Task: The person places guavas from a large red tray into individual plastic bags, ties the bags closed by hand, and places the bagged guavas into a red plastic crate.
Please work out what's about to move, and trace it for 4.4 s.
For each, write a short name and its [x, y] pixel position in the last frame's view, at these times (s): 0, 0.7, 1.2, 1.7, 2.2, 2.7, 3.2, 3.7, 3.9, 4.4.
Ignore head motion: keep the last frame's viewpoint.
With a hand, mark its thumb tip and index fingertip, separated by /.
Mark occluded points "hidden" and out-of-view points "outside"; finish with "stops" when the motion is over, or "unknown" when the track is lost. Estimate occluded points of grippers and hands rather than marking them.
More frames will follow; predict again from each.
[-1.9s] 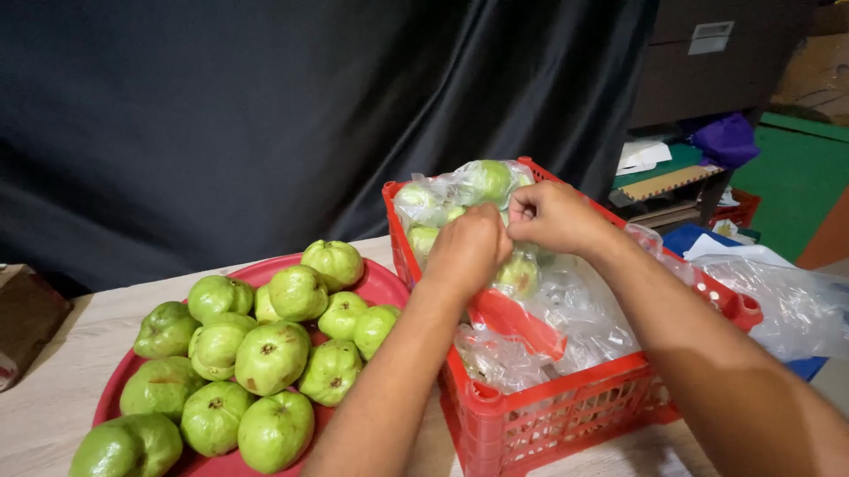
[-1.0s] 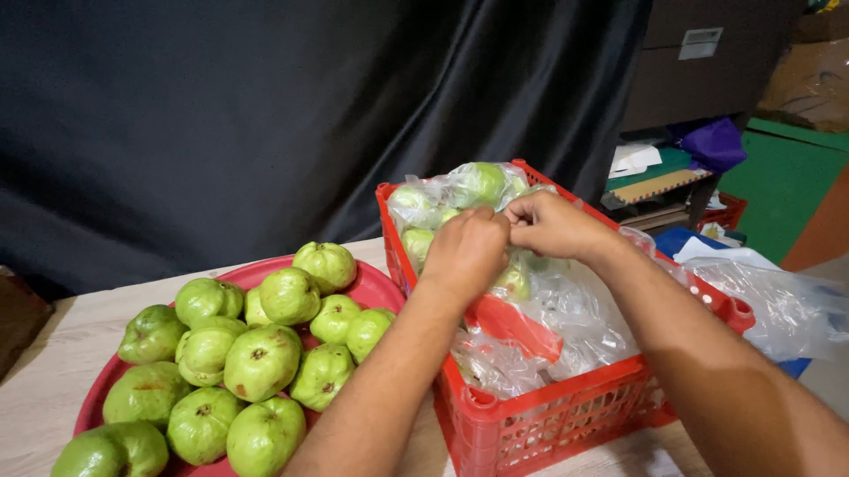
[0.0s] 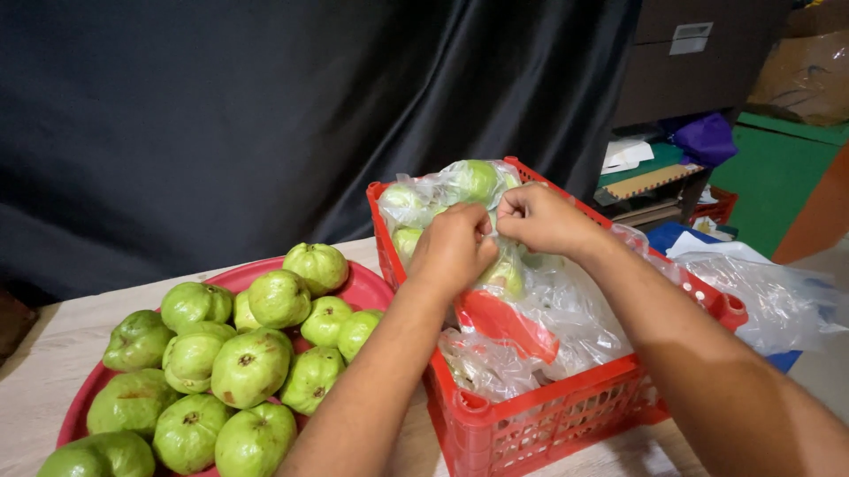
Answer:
green guava: [501, 278] [506, 278] [502, 269] [506, 271] [507, 269] [512, 276] [499, 272] [490, 267] stops
clear plastic bag: [503, 258] [507, 265] [501, 248] [505, 250] [504, 250] [511, 255] [497, 255] [489, 250] stops
left hand: [490, 241]/[483, 237] [499, 242]/[490, 247] [485, 231]/[485, 219] [492, 227]/[494, 228] [460, 227]/[464, 226] [498, 237]/[491, 234] [481, 222]/[475, 225] [475, 223]/[469, 223] stops
right hand: [497, 227]/[506, 231] [491, 240]/[511, 241] [506, 219]/[516, 229] [506, 229]/[511, 235] [510, 232]/[513, 237] [517, 233]/[514, 232] [495, 238]/[503, 233] [493, 227]/[490, 221] [487, 227]/[493, 223] [485, 225]/[489, 221]

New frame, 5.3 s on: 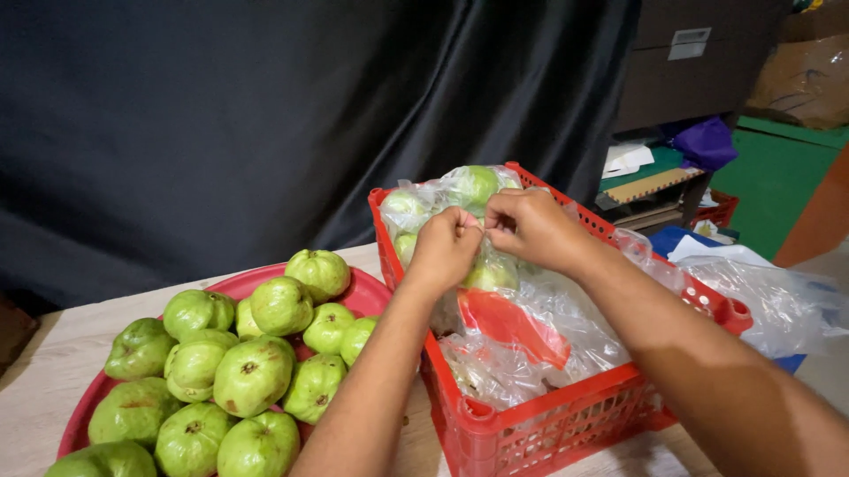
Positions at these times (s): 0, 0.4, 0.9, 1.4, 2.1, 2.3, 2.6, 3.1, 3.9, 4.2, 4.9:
green guava: [492, 274] [493, 276] [492, 273] [499, 267] [493, 265] [490, 257] [499, 257] [486, 238] [505, 239] [495, 253] [488, 247]
clear plastic bag: [491, 256] [493, 262] [488, 255] [492, 252] [491, 247] [489, 239] [497, 236] [462, 213] [504, 222] [496, 229] [486, 226]
left hand: [475, 233]/[477, 237] [483, 240]/[481, 238] [475, 229]/[473, 230] [467, 222]/[457, 219] [475, 227]/[478, 230] [467, 226]/[473, 218] [513, 249]/[501, 227] [430, 201]/[433, 202] [525, 236]/[496, 189] [491, 214]/[480, 204] [472, 197]/[467, 201]
right hand: [489, 235]/[495, 230] [490, 240]/[500, 235] [498, 239]/[502, 237] [495, 240]/[506, 240] [495, 227]/[502, 205] [507, 225]/[508, 213] [511, 211]/[517, 207] [497, 226]/[499, 210] [496, 203]/[515, 202] [499, 198]/[502, 187] [484, 202]/[472, 197]

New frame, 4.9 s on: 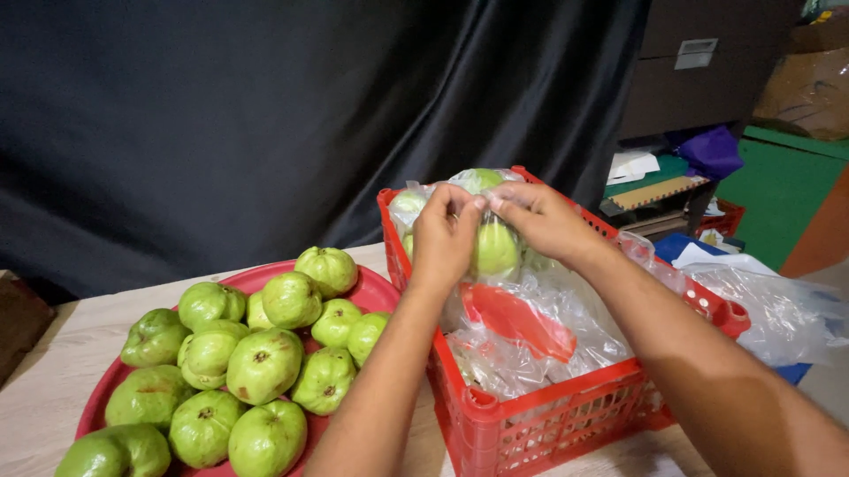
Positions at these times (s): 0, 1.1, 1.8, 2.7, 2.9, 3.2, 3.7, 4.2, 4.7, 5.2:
green guava: [494, 248] [567, 258] [586, 264] [590, 276] [582, 281] [483, 217] [482, 220] [506, 216] [482, 240] [489, 229]
clear plastic bag: [492, 228] [570, 245] [588, 244] [601, 250] [588, 254] [476, 199] [505, 212] [500, 174] [442, 197] [418, 203]
left hand: [479, 199]/[474, 203] [568, 220]/[559, 250] [621, 295]/[584, 330] [585, 281]/[544, 226] [594, 314]/[564, 235] [524, 208]/[463, 211] [497, 192]/[473, 213] [465, 184]/[470, 213] [444, 201]/[451, 206] [430, 207]/[436, 210]
right hand: [490, 204]/[478, 199] [568, 181]/[565, 185] [623, 172]/[608, 181] [626, 111]/[629, 165] [608, 108]/[607, 161] [566, 133]/[561, 151] [517, 198]/[516, 195] [535, 186]/[532, 189] [467, 245]/[474, 213] [508, 242]/[472, 207]

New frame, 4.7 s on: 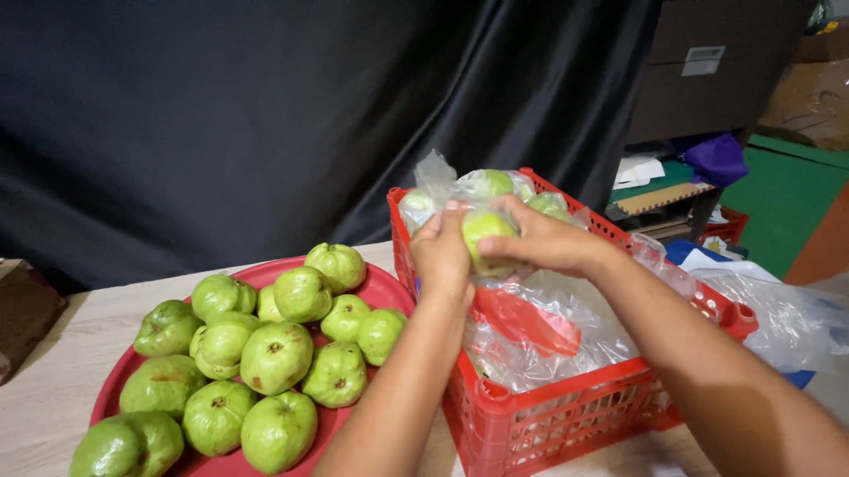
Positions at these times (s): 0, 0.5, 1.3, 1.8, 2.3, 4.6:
green guava: [491, 240] [500, 228] [489, 224] [523, 220] [503, 225] [169, 281]
clear plastic bag: [452, 196] [428, 202] [514, 213] [559, 251] [558, 280] hidden
left hand: [455, 200]/[461, 206] [440, 206]/[446, 210] [504, 199]/[477, 216] [543, 248]/[501, 183] [465, 206]/[496, 231] [223, 295]/[160, 265]
right hand: [477, 244]/[484, 213] [519, 241]/[483, 206] [511, 196]/[514, 196] [553, 236]/[552, 235] [541, 199]/[499, 161] unknown

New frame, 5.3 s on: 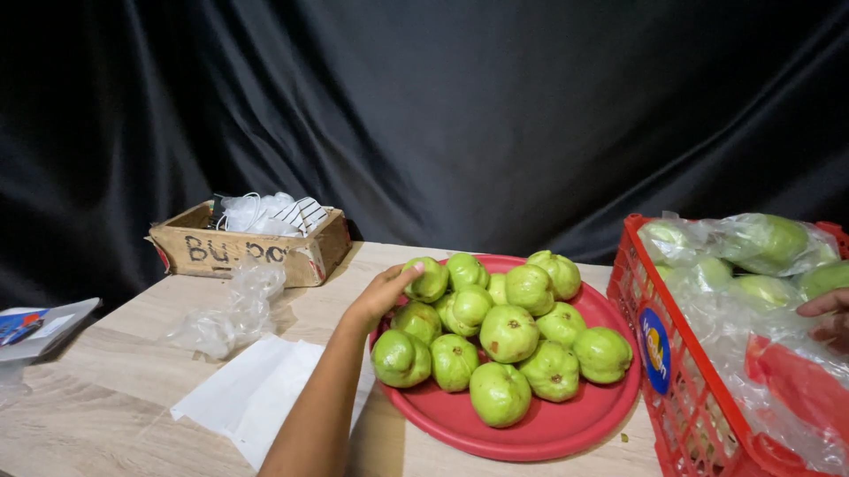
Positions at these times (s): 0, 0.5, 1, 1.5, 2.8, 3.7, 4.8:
yellowish guava: hidden hidden hidden [688, 413] [760, 244] [770, 294] [830, 299]
clear plastic bag: hidden hidden hidden [704, 404] [753, 206] [795, 247] [839, 264]
red and clear crumpled plastic: [799, 384] [799, 384] [826, 459] [840, 346] [788, 410] stops
left hand: [422, 267]/[422, 269] [403, 240]/[380, 240] [633, 219]/[614, 185] [701, 384]/[681, 369] [744, 210]/[716, 215] [789, 220]/[755, 253] [837, 249]/[797, 279]
right hand: [823, 325]/[799, 309] [815, 284]/[834, 223] [801, 473]/[798, 442] [836, 333]/outside [760, 284]/[780, 308] [772, 256]/[786, 253] outside

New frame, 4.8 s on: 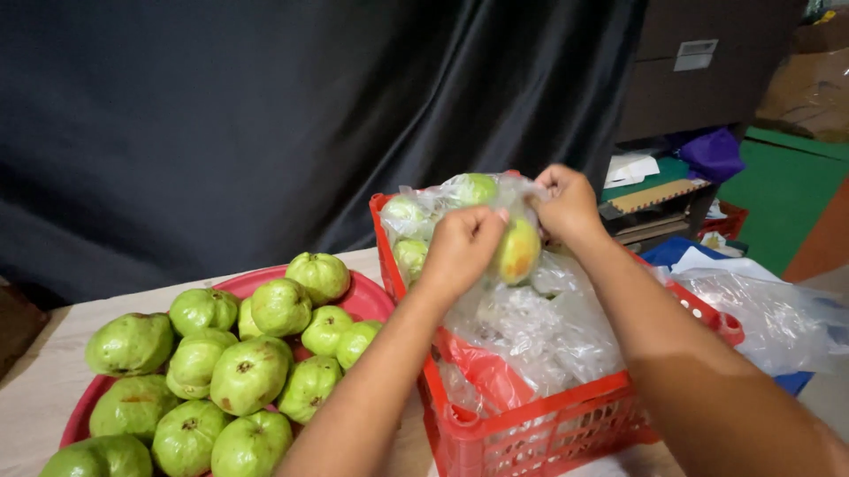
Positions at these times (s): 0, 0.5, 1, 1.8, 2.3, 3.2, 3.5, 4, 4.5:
yellowish guava: [517, 250] [491, 268] [474, 273] [470, 285] [465, 303] [467, 291] [466, 279] [491, 258] [475, 262]
clear plastic bag: [516, 221] [492, 240] [471, 253] [467, 258] [463, 271] [476, 257] [464, 248] [487, 219] [479, 216]
left hand: [502, 216]/[485, 247] [478, 212]/[477, 221] [458, 204]/[465, 222] [445, 204]/[453, 216] [436, 208]/[444, 221] [463, 195]/[461, 230] [443, 182]/[441, 210] [485, 224]/[480, 226] [463, 195]/[455, 215]
right hand: [529, 199]/[531, 196] [504, 211]/[502, 201] [474, 238]/[467, 231] [473, 241]/[471, 256] [471, 286]/[482, 298] [500, 261]/[500, 242] [472, 239]/[473, 238] [497, 222]/[503, 225] [475, 238]/[494, 229]

